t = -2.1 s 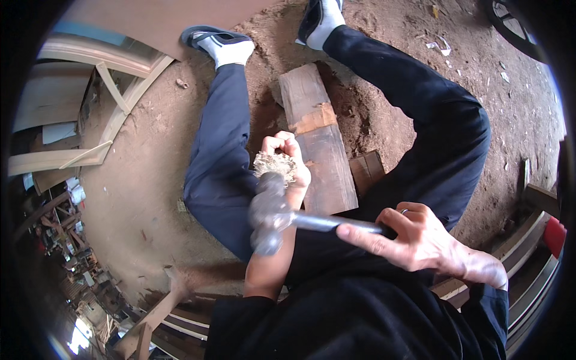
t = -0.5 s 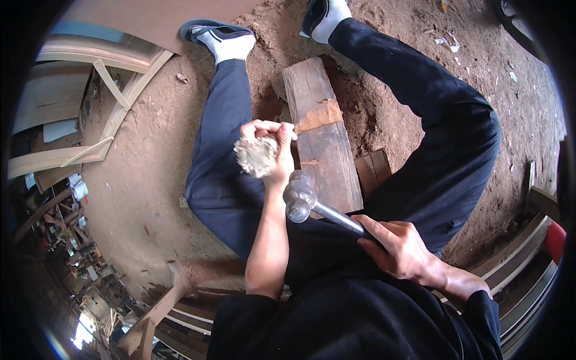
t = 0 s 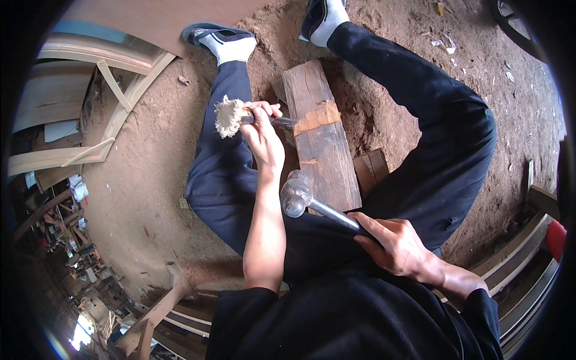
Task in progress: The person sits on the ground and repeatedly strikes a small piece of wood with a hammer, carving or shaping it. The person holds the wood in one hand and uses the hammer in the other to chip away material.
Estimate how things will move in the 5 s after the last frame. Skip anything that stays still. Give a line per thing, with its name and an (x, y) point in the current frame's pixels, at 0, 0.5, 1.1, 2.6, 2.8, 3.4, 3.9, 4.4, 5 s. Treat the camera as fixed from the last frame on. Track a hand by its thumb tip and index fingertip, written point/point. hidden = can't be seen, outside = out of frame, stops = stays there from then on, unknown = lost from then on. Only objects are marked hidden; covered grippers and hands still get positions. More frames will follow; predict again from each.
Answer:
ball-peen hammer: (324, 210) (324, 217) (324, 222) (314, 231) (313, 233) (323, 230) (388, 130) (376, 108) (365, 110)
chisel with frayed wooden handle: (248, 118) (264, 152) (291, 165) (288, 169) (295, 172) (310, 170) (258, 140) (262, 135) (245, 140)
left hand: (257, 106)/(260, 104) (287, 136)/(278, 131) (304, 148)/(292, 148) (318, 149)/(296, 141) (326, 159)/(300, 145) (324, 148)/(310, 148) (244, 134)/(246, 122) (250, 124)/(249, 120) (261, 117)/(256, 132)
right hand: (359, 241)/(355, 212) (359, 247)/(354, 220) (360, 251)/(354, 222) (353, 258)/(343, 228) (351, 258)/(341, 226) (355, 258)/(346, 228) (393, 180)/(388, 155) (377, 130)/(369, 118) (367, 132)/(361, 123)

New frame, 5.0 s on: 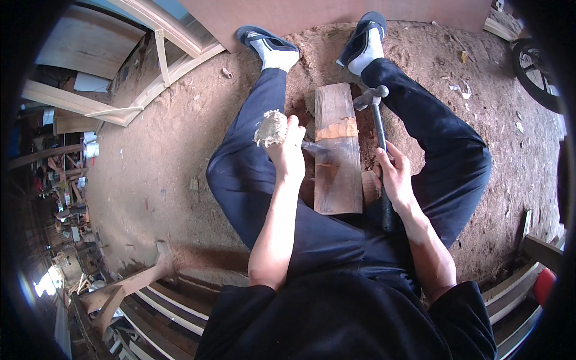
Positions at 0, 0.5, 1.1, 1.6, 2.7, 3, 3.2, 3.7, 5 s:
ball-peen hammer: (380, 130) (379, 130) (385, 128) (356, 222) (343, 221) (338, 221) (349, 220) (385, 230) (342, 240)
chisel with frayed wooden handle: (275, 131) (288, 144) (310, 156) (318, 164) (315, 168) (319, 171) (318, 169) (324, 171) (311, 173)
left hand: (293, 116)/(286, 127) (307, 129)/(304, 137) (325, 138)/(322, 142) (328, 142)/(324, 150) (329, 148)/(323, 156) (328, 147)/(325, 156) (327, 147)/(326, 156) (335, 147)/(327, 158) (320, 150)/(316, 156)
right hand: (378, 149)/(374, 142) (378, 149)/(374, 143) (385, 164)/(385, 147) (368, 234)/(366, 207) (367, 249)/(369, 233) (365, 247)/(369, 232) (369, 243)/(374, 231) (387, 252)/(389, 242) (362, 244)/(365, 231)

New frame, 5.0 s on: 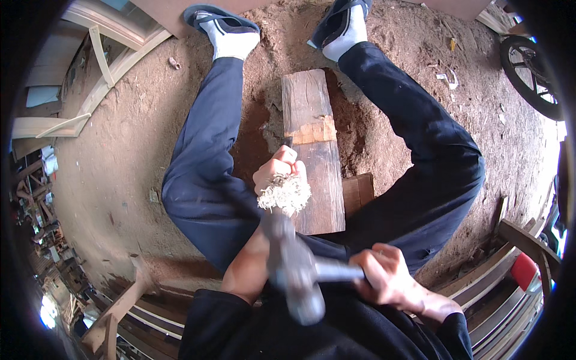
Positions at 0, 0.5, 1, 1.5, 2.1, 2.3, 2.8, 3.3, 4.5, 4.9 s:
ball-peen hammer: (329, 270) (307, 240) (314, 230) (310, 232) (291, 261) (312, 222) (294, 275) (284, 257) (272, 271) (273, 287)
chisel with frayed wooden handle: (284, 191) (277, 176) (251, 168) (257, 156) (264, 162) (265, 154) (264, 171) stops
left hand: (292, 160)/(289, 172) (296, 152)/(279, 160) (264, 143)/(243, 148) (275, 137)/(269, 138) (271, 132)/(266, 140) (277, 134)/(271, 142) (274, 138)/(270, 150) (275, 138)/(271, 150) (275, 141)/(269, 152) (271, 141)/(264, 152)
right hand: (351, 271)/(354, 261) (336, 266)/(346, 258) (340, 262)/(347, 254) (336, 264)/(344, 256) (329, 277)/(339, 268) (339, 255)/(350, 252) (335, 268)/(346, 263) (340, 275)/(351, 267) (338, 274)/(352, 269) (326, 286)/(339, 280)

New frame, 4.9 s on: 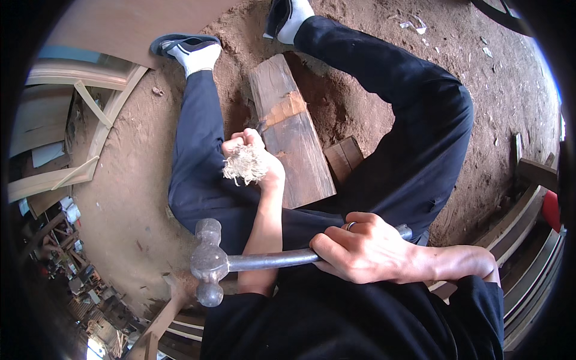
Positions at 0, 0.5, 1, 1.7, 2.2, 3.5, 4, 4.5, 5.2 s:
ball-peen hammer: (263, 261) (374, 124) (365, 120) (367, 122) (367, 122) (366, 120) (365, 120) (365, 121) (244, 199)
chisel with frayed wooden handle: (246, 163) (223, 144) (218, 142) (207, 137) (216, 134) (232, 128) (225, 128) (226, 126) (228, 136)
left hand: (246, 131)/(243, 142) (198, 136)/(204, 145) (194, 139)/(199, 143) (193, 137)/(183, 139) (201, 131)/(196, 135) (244, 109)/(235, 107) (226, 123)/(227, 109) (231, 115)/(227, 107) (244, 123)/(251, 126)
right hand: (319, 255)/(329, 246) (368, 162)/(373, 171) (364, 148)/(369, 156) (364, 147)/(369, 158) (363, 144)/(371, 154) (363, 145)/(368, 153) (363, 145)/(368, 153) (363, 145)/(369, 152) (337, 233)/(292, 194)

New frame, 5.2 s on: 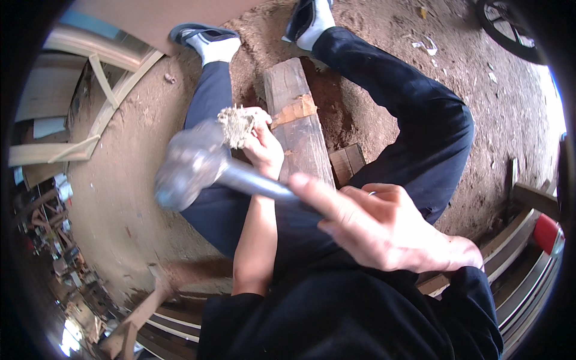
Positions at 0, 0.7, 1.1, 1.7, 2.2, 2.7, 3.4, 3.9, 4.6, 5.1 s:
ball-peen hammer: (256, 183) (240, 194) (227, 247) (230, 226) (264, 183) (258, 201) (265, 193) (269, 192) (271, 196) (302, 154)
chisel with frayed wooden handle: (240, 126) (235, 138) (238, 135) (240, 136) (238, 135) (243, 137) (240, 141) (245, 138) (246, 144) (230, 134)
left hand: (258, 115)/(264, 120) (252, 126)/(259, 124) (257, 118)/(263, 119) (260, 125)/(264, 126) (261, 122)/(264, 124) (263, 128)/(265, 130) (259, 126)/(263, 122) (263, 132)/(265, 126) (264, 130)/(264, 124) (250, 120)/(252, 113)
right hand: (343, 228)/(308, 181) (317, 244)/(272, 200) (320, 250)/(262, 237) (323, 250)/(268, 230) (337, 230)/(286, 195) (335, 234)/(290, 210) (332, 229)/(289, 198) (330, 234)/(290, 209) (331, 225)/(293, 204) (345, 200)/(328, 163)

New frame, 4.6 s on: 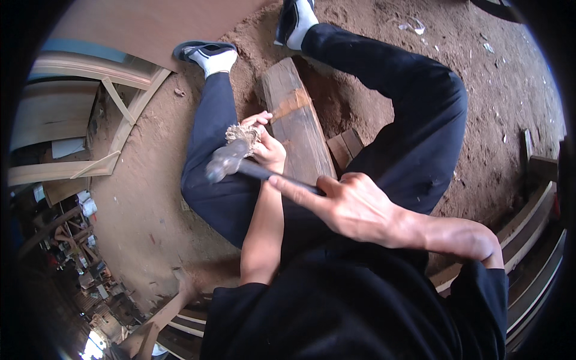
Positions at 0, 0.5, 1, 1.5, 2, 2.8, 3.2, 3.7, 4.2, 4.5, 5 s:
ball-peen hammer: (261, 173) (286, 133) (346, 99) (345, 102) (344, 105) (343, 106) (327, 92) (285, 173) (282, 209) (269, 229) (277, 179)
chisel with frayed wooden handle: (244, 136) (230, 129) (214, 125) (226, 134) (258, 143) (264, 138) (268, 145) (254, 140) (257, 144) (257, 143) (253, 141)
left hand: (258, 121)/(259, 117) (246, 115)/(248, 109) (208, 121)/(216, 116) (238, 120)/(242, 122) (283, 127)/(270, 130) (281, 127)/(269, 134) (285, 126)/(271, 125) (264, 128)/(265, 119) (266, 126)/(265, 120) stops
right hand: (324, 199)/(278, 176) (336, 173)/(308, 137) (350, 119)/(350, 91) (347, 124)/(351, 97) (344, 127)/(350, 102) (342, 125)/(349, 104) (335, 131)/(335, 97) (343, 196)/(298, 184) (345, 211)/(296, 200) (338, 219)/(286, 211) (339, 200)/(292, 181)

